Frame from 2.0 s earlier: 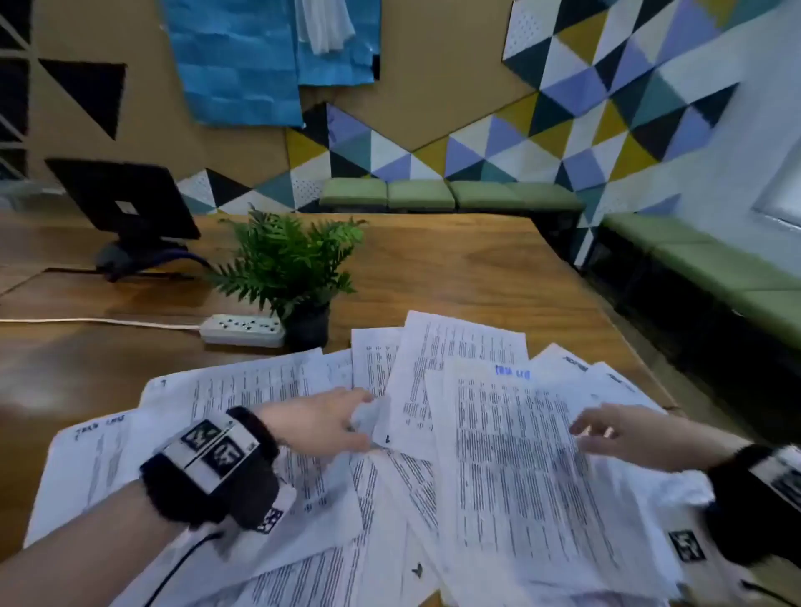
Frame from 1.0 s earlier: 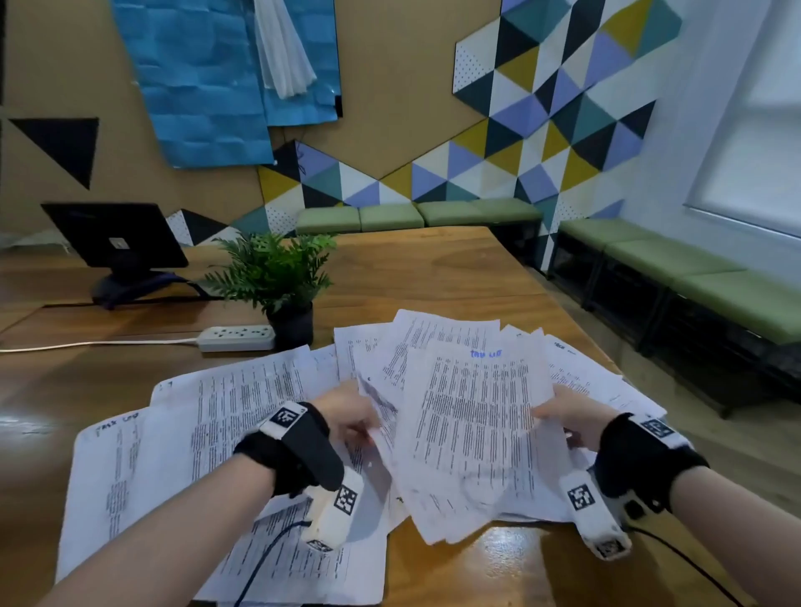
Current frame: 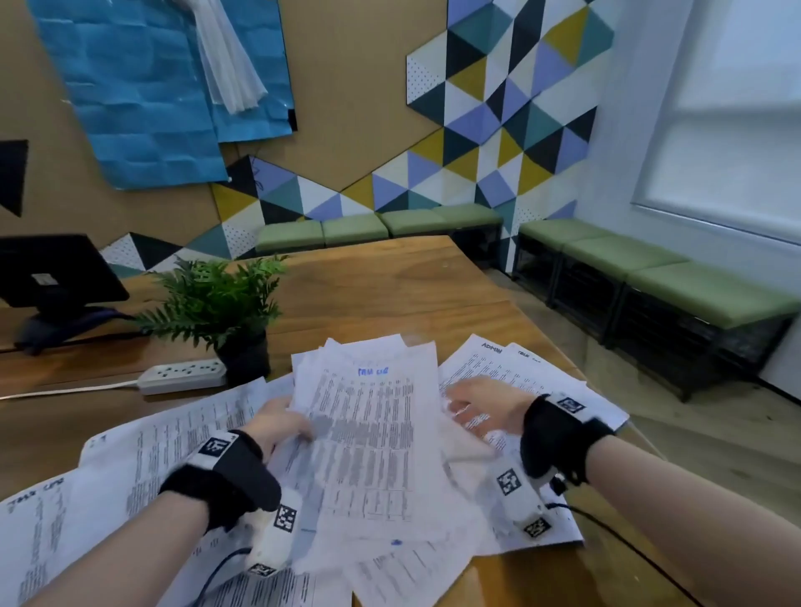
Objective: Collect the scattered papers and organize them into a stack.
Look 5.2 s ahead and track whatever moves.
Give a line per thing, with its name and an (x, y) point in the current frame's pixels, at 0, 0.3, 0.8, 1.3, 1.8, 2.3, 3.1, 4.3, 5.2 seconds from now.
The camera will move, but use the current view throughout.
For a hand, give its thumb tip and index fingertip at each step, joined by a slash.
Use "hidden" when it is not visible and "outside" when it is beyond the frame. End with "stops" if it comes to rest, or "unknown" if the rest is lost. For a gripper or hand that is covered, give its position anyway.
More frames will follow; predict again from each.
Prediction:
stack of printed papers: (363, 438) (338, 421) (346, 429) (351, 447) (341, 482) (368, 473) (389, 438) (449, 339) (284, 534)
printed sheets headed Admin: (513, 375) (506, 411) (499, 411) (512, 341) (397, 407) hidden hidden hidden hidden
printed paper sheet: (156, 457) (156, 457) (156, 457) (156, 457) (156, 457) (156, 457) (156, 457) (205, 509) (141, 514)
left hand: (310, 438)/(314, 416) (285, 419)/(291, 390) (290, 433)/(300, 406) (298, 447)/(280, 419) (283, 427)/(244, 435) (317, 455)/(297, 416) (314, 379)/(307, 386) (214, 490)/(99, 483) (131, 503)/(120, 499)
right hand: (448, 396)/(444, 401) (560, 418)/(604, 390) (553, 389)/(570, 402) (548, 343)/(557, 333) (442, 386)/(451, 373) (415, 424)/(435, 404) (435, 403)/(440, 395) (470, 351)/(471, 353) (338, 486)/(353, 459)

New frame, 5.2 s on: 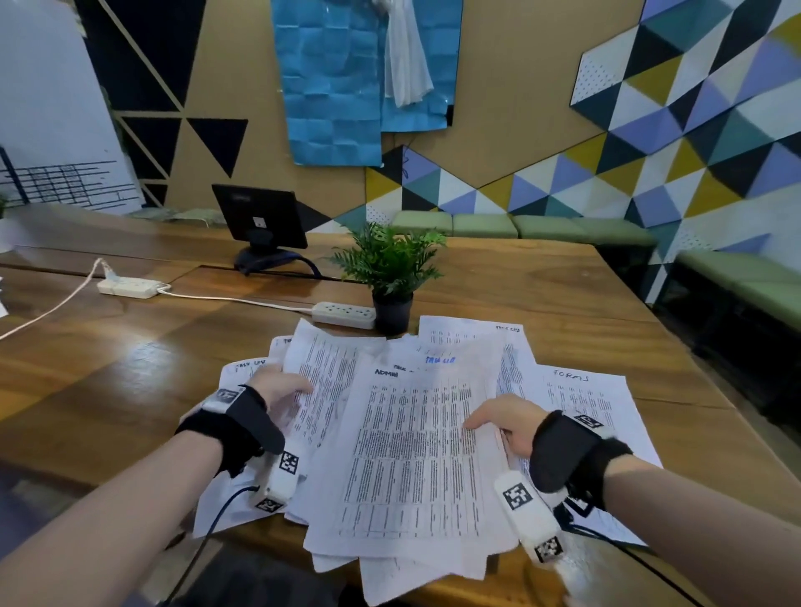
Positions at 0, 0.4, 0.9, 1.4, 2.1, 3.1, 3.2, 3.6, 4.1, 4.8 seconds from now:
stack of printed papers: (413, 451) (484, 444) (487, 453) (485, 445) (652, 397) (521, 443) (516, 452) (517, 476) (532, 437) (540, 450)
printed paper sheet: (323, 394) (287, 300) (453, 423) hidden hidden hidden hidden hidden hidden hidden
printed sheets headed Task List: (417, 464) (417, 464) (417, 464) (333, 410) (386, 401) (334, 389) (379, 412) (519, 455) hidden hidden
printed paper sheet: (238, 382) (238, 382) (238, 382) (238, 382) (238, 382) (238, 382) (238, 382) (238, 382) (302, 423) (333, 419)
left hand: (311, 388)/(301, 384) (237, 298)/(240, 293) (414, 416)/(410, 409) (320, 395)/(268, 386) (324, 381)/(332, 371) (283, 387)/(285, 376) (338, 403)/(341, 383) (420, 413)/(421, 403) (374, 363)/(363, 376) (283, 407)/(263, 391)
right hand: (462, 429)/(474, 417) (541, 444)/(540, 434) (545, 360)/(511, 390) (559, 440)/(547, 430) (692, 445)/(675, 447) (580, 439)/(563, 423) (570, 444)/(554, 430) (566, 411)/(554, 423) (584, 432)/(577, 432) (615, 461)/(594, 449)

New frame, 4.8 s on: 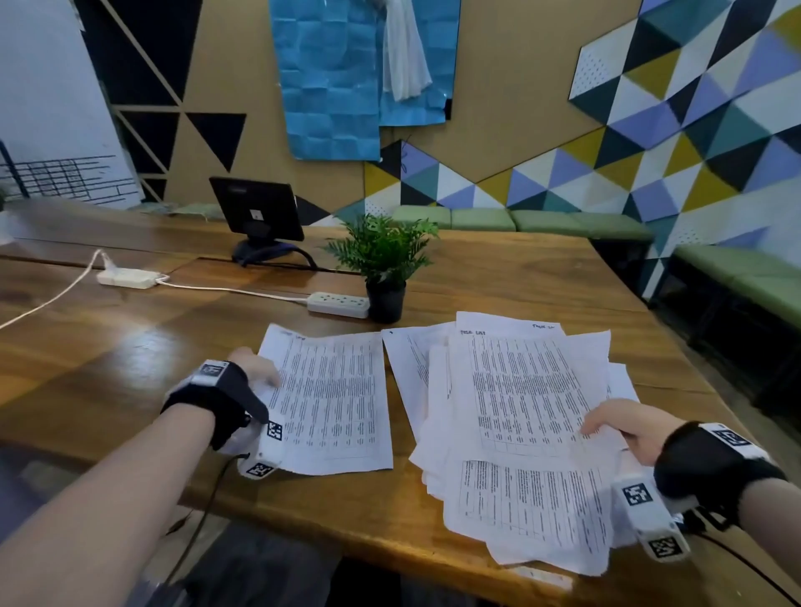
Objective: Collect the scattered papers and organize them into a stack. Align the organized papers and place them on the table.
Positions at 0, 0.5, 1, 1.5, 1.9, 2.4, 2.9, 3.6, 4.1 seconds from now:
stack of printed papers: (526, 432) (536, 431) (534, 401) (531, 384) (508, 407) (514, 410) (501, 410) (514, 341) (520, 243)
printed paper sheet: (325, 400) (403, 362) hidden hidden hidden hidden hidden hidden hidden
left hand: (277, 390)/(259, 375) (343, 352)/(354, 338) (433, 347)/(413, 360) (430, 353)/(417, 356) (448, 352)/(425, 352) (458, 371)/(439, 371) (427, 367)/(419, 369) (454, 328)/(455, 296) (456, 261)/(450, 233)
right hand: (596, 441)/(577, 430) (597, 446)/(578, 433) (596, 412)/(583, 395) (591, 379)/(591, 381) (597, 392)/(632, 381) (584, 411)/(578, 416) (597, 420)/(596, 417) (577, 349)/(573, 365) (572, 289)/(565, 269)

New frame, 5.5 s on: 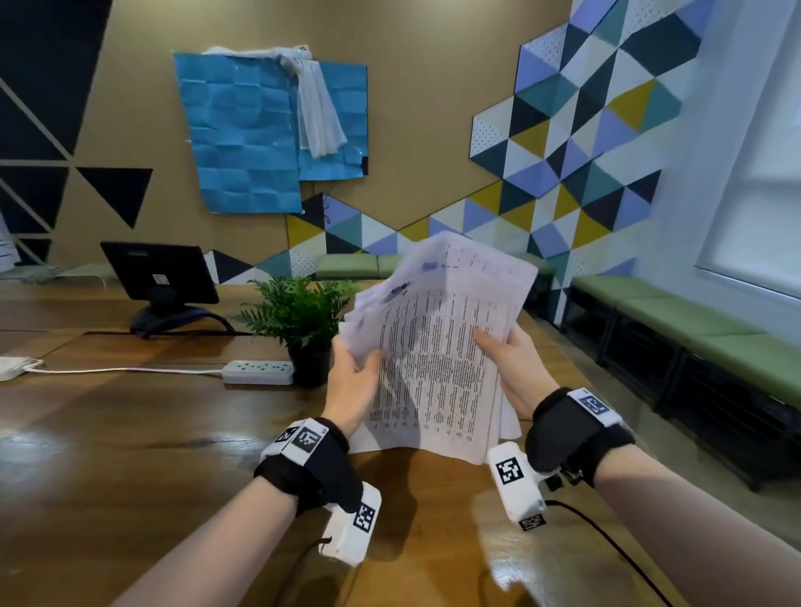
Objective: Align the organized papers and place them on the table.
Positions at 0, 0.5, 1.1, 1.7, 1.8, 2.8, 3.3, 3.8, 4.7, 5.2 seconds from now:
stack of printed papers: (434, 350) (425, 344) (439, 409) (444, 356) (444, 387) (442, 418) (440, 417) (444, 419) (449, 413) (457, 382)
left hand: (377, 346)/(365, 328) (360, 322)/(359, 293) (380, 341)/(378, 331) (363, 352)/(361, 335) (367, 369)/(356, 345) (390, 355)/(408, 331) (377, 357)/(387, 340) (382, 357)/(395, 340) (393, 359)/(407, 323) (444, 342)/(461, 312)
right hand: (474, 334)/(471, 313) (514, 301)/(558, 253) (511, 381)/(507, 366) (528, 372)/(524, 352) (519, 385)/(518, 366) (488, 366)/(468, 324) (502, 358)/(501, 347) (519, 348)/(530, 362) (532, 355)/(516, 347) (506, 440)/(497, 420)

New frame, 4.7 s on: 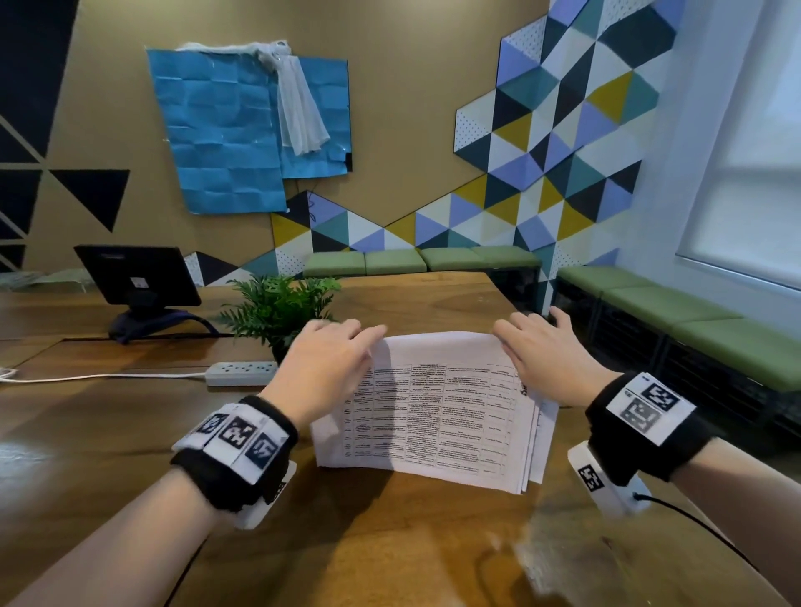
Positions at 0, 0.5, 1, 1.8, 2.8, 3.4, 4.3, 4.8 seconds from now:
stack of printed papers: (432, 407) (439, 375) (424, 354) (423, 479) (435, 371) (430, 359) (429, 373) (430, 371)
left hand: (374, 355)/(387, 318) (424, 336)/(442, 306) (370, 328)/(358, 299) (360, 450)/(353, 442) (375, 348)/(372, 320) (370, 337)/(362, 317) (375, 315)/(379, 275) (378, 305)/(377, 294)
right hand: (513, 346)/(497, 339) (489, 432)/(478, 412) (469, 365)/(455, 340) (504, 500)/(513, 498) (487, 357)/(475, 340) (482, 321)/(473, 310) (489, 303)/(479, 265) (479, 323)/(471, 312)

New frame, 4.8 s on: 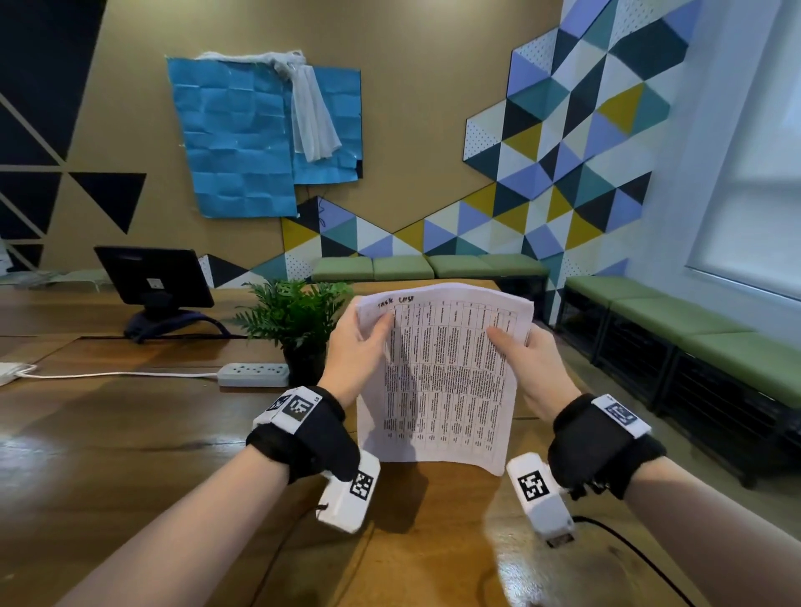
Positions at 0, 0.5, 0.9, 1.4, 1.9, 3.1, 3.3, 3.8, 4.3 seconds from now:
stack of printed papers: (441, 375) (439, 375) (439, 372) (437, 378) (443, 378) (439, 373) (436, 373) (442, 489) (444, 491)
left hand: (391, 309)/(391, 299) (384, 332)/(379, 321) (385, 347)/(391, 334) (385, 354)/(389, 343) (396, 338)/(387, 334) (379, 374)/(377, 358) (378, 383)/(381, 364) (370, 477)/(381, 479) (386, 457)/(372, 448)
right hand: (490, 330)/(482, 318) (480, 332)/(483, 321) (499, 340)/(486, 330) (508, 313)/(506, 278) (498, 323)/(520, 285) (484, 386)/(487, 366) (481, 383)/(480, 362) (502, 475)/(499, 469) (503, 474)/(502, 486)

